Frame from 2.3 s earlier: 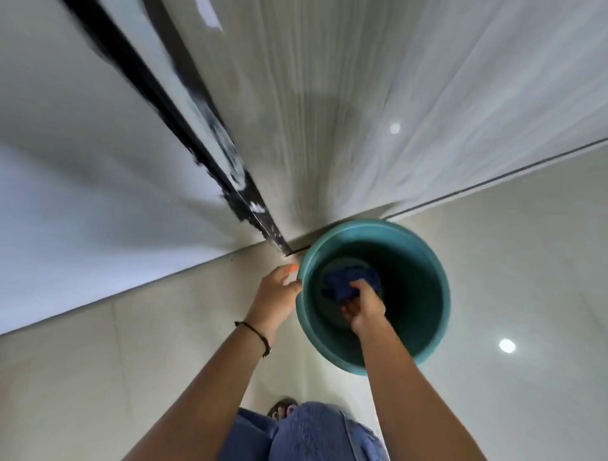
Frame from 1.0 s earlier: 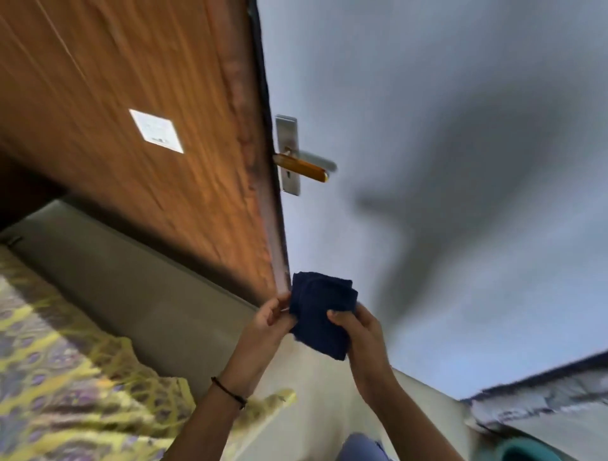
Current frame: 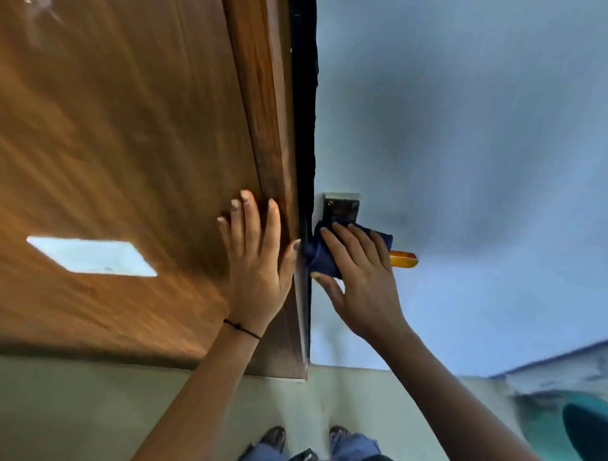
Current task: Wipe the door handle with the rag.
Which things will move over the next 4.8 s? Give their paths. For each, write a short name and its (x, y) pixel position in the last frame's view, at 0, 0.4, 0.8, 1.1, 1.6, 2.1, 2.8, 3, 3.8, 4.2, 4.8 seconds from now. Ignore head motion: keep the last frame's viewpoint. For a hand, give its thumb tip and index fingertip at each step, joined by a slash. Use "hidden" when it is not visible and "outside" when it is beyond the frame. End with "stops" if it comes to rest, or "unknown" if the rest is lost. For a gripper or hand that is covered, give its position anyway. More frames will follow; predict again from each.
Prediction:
dark blue rag: (342, 249) (346, 247) (349, 248) (358, 249) (362, 250) (358, 252) (402, 258) (368, 253) (339, 264) (365, 264) (322, 269)
left hand: (295, 236)/(270, 194) (296, 249)/(276, 208) (296, 250)/(276, 209) (297, 250)/(277, 209) (298, 249)/(278, 209) (297, 251)/(277, 211) (299, 249)/(277, 210) (299, 247)/(278, 209) (293, 249)/(275, 210) stops
right hand: (316, 267)/(324, 234) (329, 256)/(334, 229) (335, 253)/(342, 230) (347, 256)/(353, 231) (349, 257)/(353, 234) (339, 263)/(343, 233) (398, 269)/(394, 238) (365, 267)/(355, 232) (357, 261)/(355, 248) (385, 264)/(383, 249) (330, 261)/(341, 251)

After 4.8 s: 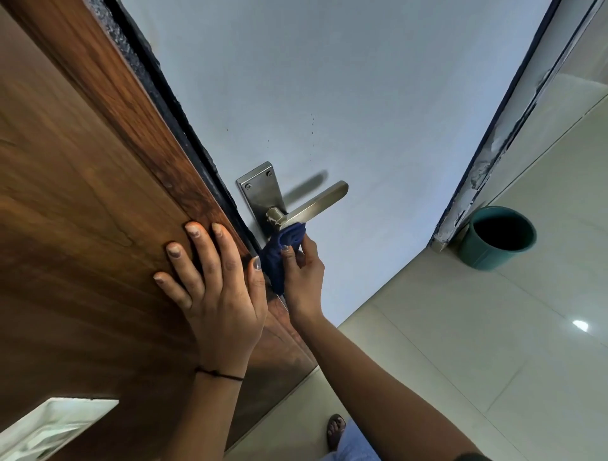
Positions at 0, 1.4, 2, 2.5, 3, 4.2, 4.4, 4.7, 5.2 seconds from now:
dark blue rag: (281, 254) (324, 207) (302, 211) (344, 181) (365, 223) (295, 231) (343, 207) (300, 228) (339, 186)
left hand: (250, 254)/(210, 221) (252, 256)/(212, 223) (253, 256)/(213, 222) (251, 257)/(210, 222) (252, 255)/(211, 223) (250, 257)/(196, 229) stops
right hand: (283, 243)/(285, 228) (332, 221)/(330, 188) (313, 224)/(301, 197) (355, 191)/(340, 171) (374, 212)/(373, 197) (288, 250)/(293, 233) (333, 219)/(337, 203) (290, 244)/(296, 225) (345, 197)/(336, 179)

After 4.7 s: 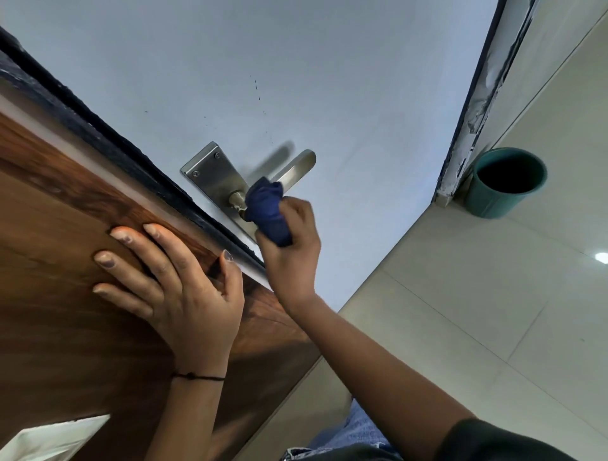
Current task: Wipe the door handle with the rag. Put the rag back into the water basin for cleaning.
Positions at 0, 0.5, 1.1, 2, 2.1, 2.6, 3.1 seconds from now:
dark blue rag: (267, 210) (304, 156) (265, 232) outside outside outside (585, 129)
left hand: (212, 250)/(137, 231) (214, 249)/(140, 229) (213, 249)/(139, 230) outside/(597, 157) outside outside (575, 134)/(572, 138)
right hand: (258, 229)/(262, 207) (312, 167)/(300, 148) (261, 232)/(268, 223) outside outside outside (597, 119)/(596, 125)

